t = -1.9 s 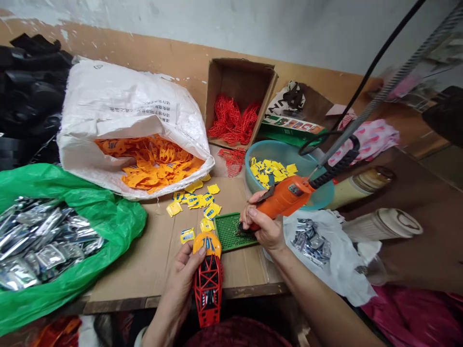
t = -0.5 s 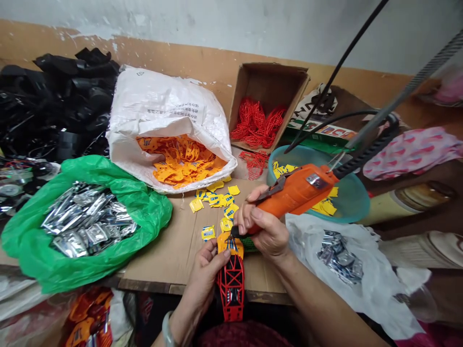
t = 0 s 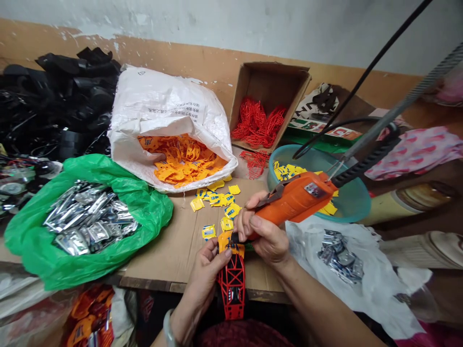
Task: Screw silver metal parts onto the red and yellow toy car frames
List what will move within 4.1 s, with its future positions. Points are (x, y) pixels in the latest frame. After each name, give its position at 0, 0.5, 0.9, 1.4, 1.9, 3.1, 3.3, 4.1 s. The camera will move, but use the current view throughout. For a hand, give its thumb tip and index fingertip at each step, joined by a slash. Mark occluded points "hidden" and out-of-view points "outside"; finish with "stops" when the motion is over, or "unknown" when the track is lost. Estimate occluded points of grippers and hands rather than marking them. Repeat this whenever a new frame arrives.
red and yellow toy car frame: (232, 276) (232, 276) (232, 275) (229, 275) (221, 274) stops
orange electric screwdriver: (291, 201) (293, 206) (288, 208) (301, 200) (290, 201) (268, 205) (259, 206) (251, 206)
left hand: (233, 249)/(230, 240) (234, 248)/(230, 240) (232, 249)/(230, 239) (231, 249)/(227, 240) (218, 250)/(218, 237) (215, 252)/(210, 235) (215, 252)/(213, 240) (218, 253)/(217, 243)
right hand: (252, 216)/(251, 207) (250, 221)/(252, 212) (247, 225)/(248, 217) (259, 214)/(259, 206) (247, 216)/(246, 207) (234, 220)/(235, 210) (228, 219)/(229, 210) (222, 220)/(226, 210)

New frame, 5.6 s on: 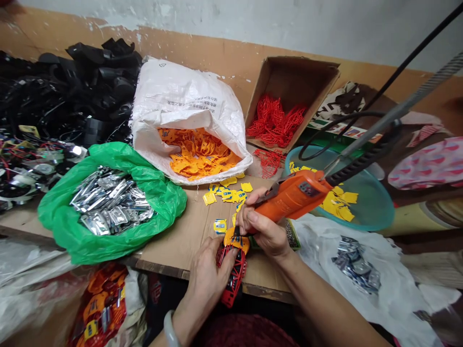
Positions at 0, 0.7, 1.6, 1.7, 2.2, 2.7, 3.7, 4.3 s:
red and yellow toy car frame: (233, 267) (232, 267) (210, 246) (210, 244) (201, 250) (195, 238) (205, 242) (200, 236)
orange electric screwdriver: (289, 200) (281, 203) (316, 137) stops
yellow roof panel with blue print: hidden hidden hidden hidden hidden (217, 207) (211, 226) (213, 230)
left hand: (231, 247)/(231, 239) (233, 247)/(234, 241) (202, 238)/(196, 228) (202, 238)/(194, 228) (197, 240)/(195, 228) (192, 230)/(190, 221) (208, 224)/(204, 217) (204, 225)/(197, 213)
right hand: (249, 212)/(251, 203) (243, 217)/(246, 210) (236, 238)/(238, 216) (218, 248)/(217, 225) (222, 200)/(219, 190) (220, 201)/(212, 198) (215, 223)/(206, 223) (214, 225)/(216, 221)

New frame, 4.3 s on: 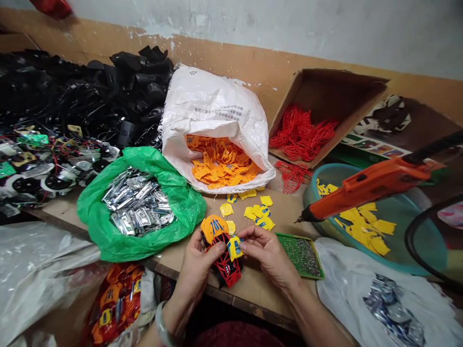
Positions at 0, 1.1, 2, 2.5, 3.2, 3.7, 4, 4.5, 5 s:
red and yellow toy car frame: (221, 251) (224, 244) (232, 242) (233, 241) (233, 243) (230, 248) (235, 254) (235, 257) (252, 275)
yellow roof panel with blue print: (234, 248) (234, 234) (241, 235) (243, 234) (241, 234) (235, 247) (238, 251) (237, 255) (254, 274)
left hand: (226, 241)/(217, 225) (227, 231)/(222, 224) (233, 228)/(229, 225) (235, 227)/(230, 225) (235, 225)/(230, 221) (240, 244)/(226, 227) (243, 251)/(233, 229) (245, 257)/(233, 233) (262, 277)/(251, 248)
right hand: (236, 243)/(237, 237) (239, 245)/(234, 233) (243, 241)/(238, 229) (244, 239)/(240, 229) (244, 240)/(238, 229) (234, 256)/(235, 237) (243, 249)/(239, 232) (249, 251)/(242, 235) (321, 192)/(342, 180)

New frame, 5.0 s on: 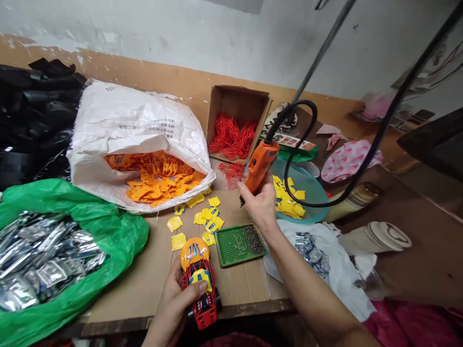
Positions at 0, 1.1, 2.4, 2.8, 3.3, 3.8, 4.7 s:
red and yellow toy car frame: (200, 281) (211, 275) stops
orange electric screwdriver: (258, 170) (278, 219) (259, 231) (252, 234) (253, 236) (261, 222) (258, 222)
yellow roof panel with blue print: (201, 280) (212, 272) stops
left hand: (206, 279)/(199, 254) (220, 270)/(210, 254) stops
right hand: (239, 183)/(252, 170) (244, 219)/(248, 214) (235, 233)/(236, 224) (229, 238)/(231, 228) (223, 247)/(227, 238) (241, 217)/(245, 211) (239, 216)/(244, 210)

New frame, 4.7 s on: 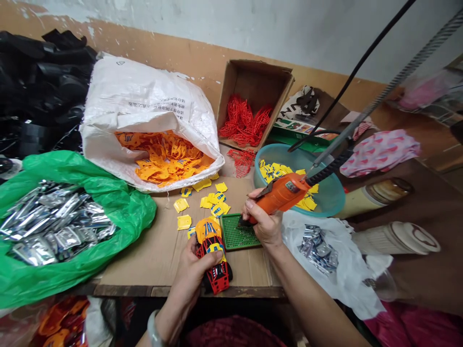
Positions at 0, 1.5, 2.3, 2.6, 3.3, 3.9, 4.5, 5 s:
orange electric screwdriver: (276, 199) (297, 197) (290, 213) (288, 218) (291, 204) (286, 205) (305, 199) (288, 210)
right hand: (247, 200)/(253, 195) (255, 204)/(256, 197) (244, 231)/(246, 221) (235, 237)/(241, 228) (259, 207)/(263, 201) (255, 207)/(260, 203) (264, 204)/(268, 198) (242, 226)/(246, 217)

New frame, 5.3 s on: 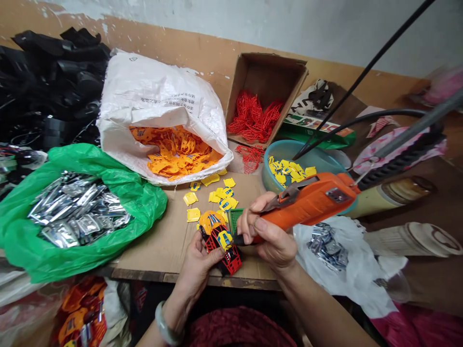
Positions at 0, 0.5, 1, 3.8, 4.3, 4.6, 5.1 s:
red and yellow toy car frame: (221, 242) (221, 242) (220, 243) hidden hidden hidden (175, 251)
orange electric screwdriver: (304, 203) (301, 209) (294, 213) hidden hidden hidden (290, 170)
right hand: (255, 219)/(258, 211) (254, 225)/(255, 216) (242, 229)/(248, 222) unknown

